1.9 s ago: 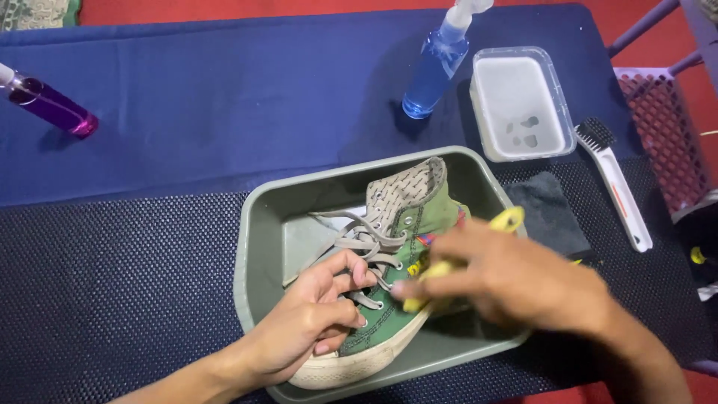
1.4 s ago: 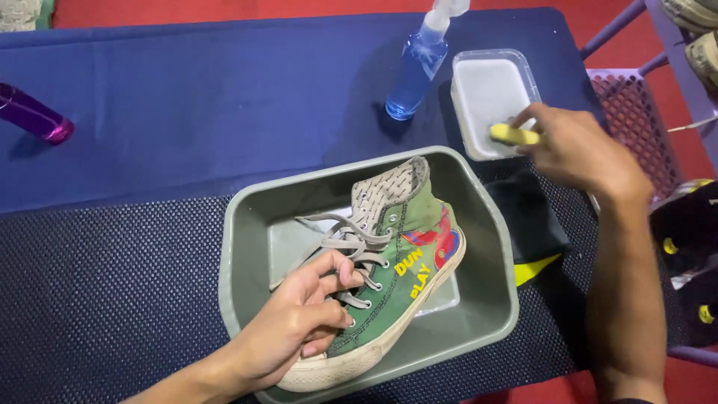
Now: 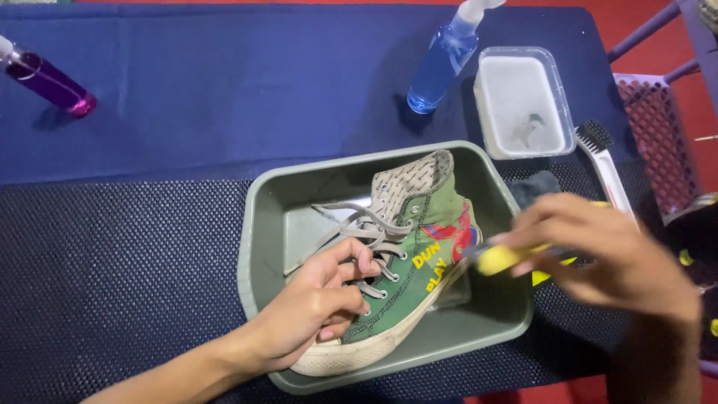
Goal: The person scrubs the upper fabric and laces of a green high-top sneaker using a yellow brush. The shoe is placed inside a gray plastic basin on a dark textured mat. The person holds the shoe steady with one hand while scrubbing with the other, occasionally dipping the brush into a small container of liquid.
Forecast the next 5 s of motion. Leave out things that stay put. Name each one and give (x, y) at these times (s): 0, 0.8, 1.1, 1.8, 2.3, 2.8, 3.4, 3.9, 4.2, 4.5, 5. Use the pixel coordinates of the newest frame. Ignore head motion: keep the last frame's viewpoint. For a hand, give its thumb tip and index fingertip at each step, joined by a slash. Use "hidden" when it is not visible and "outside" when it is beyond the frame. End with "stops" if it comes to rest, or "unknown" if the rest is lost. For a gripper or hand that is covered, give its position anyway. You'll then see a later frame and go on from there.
yellow scrub brush: (538, 238) (467, 227) (457, 253) (464, 258) (477, 257) (481, 250) (488, 248) (490, 248) (487, 245) (512, 218) (502, 219)
right hand: (528, 267)/(502, 247) (460, 240)/(428, 249) (443, 266)/(427, 279) (461, 276)/(421, 288) (477, 281)/(439, 285) (495, 275)/(455, 281) (503, 266)/(447, 278) (513, 264)/(464, 282) (502, 262)/(454, 269) (504, 241)/(476, 246) (491, 242)/(462, 244)

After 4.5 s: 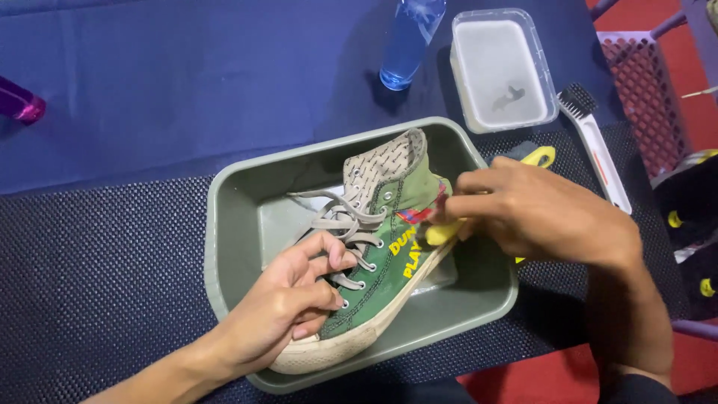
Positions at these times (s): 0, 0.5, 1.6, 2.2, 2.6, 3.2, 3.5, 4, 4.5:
yellow scrub brush: (489, 196) (479, 198) (461, 211) (469, 201) (479, 208) (480, 204) (474, 212) (469, 227) (463, 224)
right hand: (482, 221)/(454, 228) (469, 224)/(439, 227) (477, 235)/(421, 242) (477, 227)/(436, 232) (470, 240)/(423, 234) (487, 222)/(437, 229) (474, 234)/(440, 250) (464, 250)/(425, 269) (459, 242)/(417, 259)

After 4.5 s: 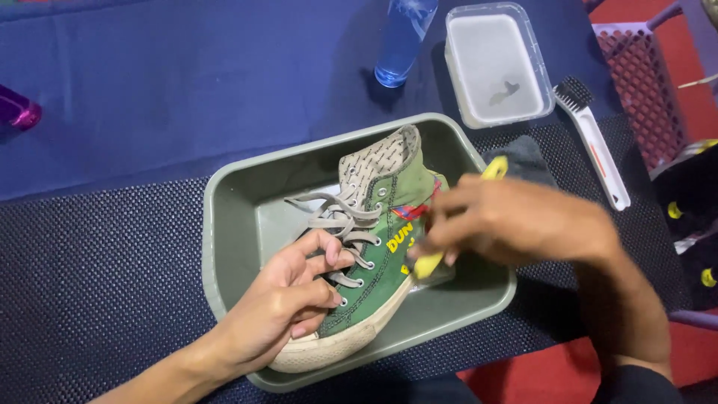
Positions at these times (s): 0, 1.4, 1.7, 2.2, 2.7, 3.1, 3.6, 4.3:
yellow scrub brush: (460, 218) (464, 221) (576, 89) (557, 100) (574, 113) (528, 172) (445, 204) (450, 199)
left hand: (336, 298)/(330, 265) (338, 298)/(330, 265) (335, 298)/(329, 266) (337, 299)/(331, 264) (334, 300)/(328, 267) (337, 299)/(338, 259) (344, 297)/(359, 229) (372, 294)/(379, 240)
right hand: (456, 236)/(415, 253) (470, 232)/(417, 257) (557, 97)/(544, 76) (538, 106)/(529, 92) (546, 115)/(549, 109) (512, 207)/(475, 176) (433, 223)/(397, 222) (446, 213)/(397, 221)

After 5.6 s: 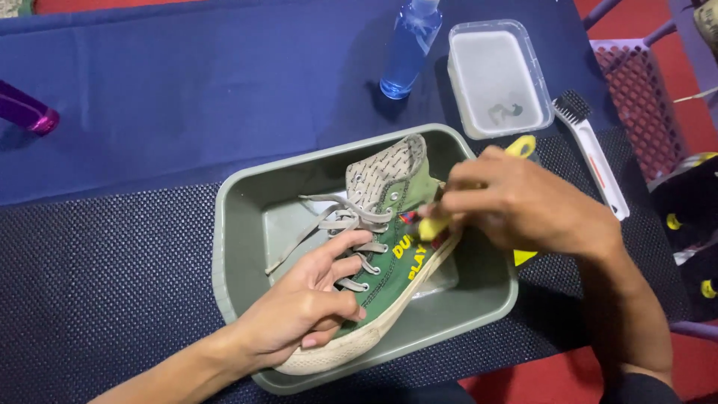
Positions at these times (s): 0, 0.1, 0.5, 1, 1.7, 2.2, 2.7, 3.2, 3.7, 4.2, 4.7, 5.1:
yellow scrub brush: (477, 189) (462, 213) (481, 190) (474, 202) (475, 203) (476, 213) (481, 202) (479, 202) (481, 210) (479, 218) (475, 217) (453, 246)
right hand: (468, 214)/(446, 218) (468, 239)/(418, 242) (469, 219)/(454, 221) (476, 229)/(434, 232) (469, 233)/(448, 235) (474, 240)/(438, 247) (475, 230)/(450, 234) (485, 222)/(452, 237) (476, 232)/(442, 246) (476, 249)/(439, 254) (476, 244)/(437, 255) (451, 262)/(414, 290)

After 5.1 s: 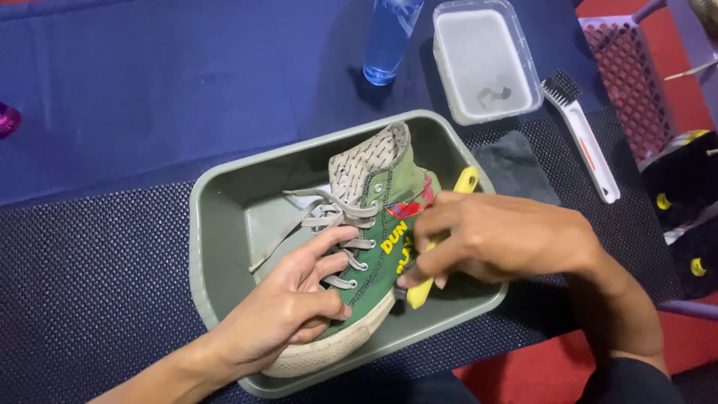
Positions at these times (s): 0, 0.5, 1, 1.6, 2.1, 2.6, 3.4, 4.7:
yellow scrub brush: (442, 238) (435, 235) (424, 246) (439, 228) (435, 247) (421, 267) (436, 239) (424, 223)
left hand: (348, 308)/(363, 230) (342, 306)/(363, 231) (347, 279)/(364, 227) (331, 281)/(354, 227) (328, 284)/(353, 225) stops
right hand: (440, 254)/(404, 285) (422, 263)/(390, 283) (410, 282)/(376, 291) (439, 237)/(389, 259) (424, 265)/(378, 274) (406, 301)/(354, 291) (428, 262)/(381, 264) (407, 244)/(359, 244)

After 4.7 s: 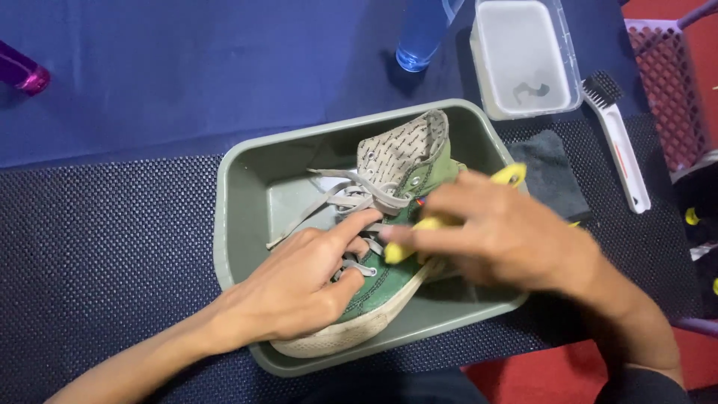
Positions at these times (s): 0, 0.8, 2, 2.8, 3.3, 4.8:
yellow scrub brush: (454, 214) (485, 190) (513, 180) (481, 214) (576, 135) (603, 109)
left hand: (353, 271)/(380, 214) (355, 269)/(383, 214) (374, 263)/(383, 218) stops
right hand: (433, 235)/(387, 230) (464, 204)/(412, 201) (495, 208)/(468, 207) (474, 237)/(434, 241) (567, 152)/(548, 134) (579, 127)/(585, 91)

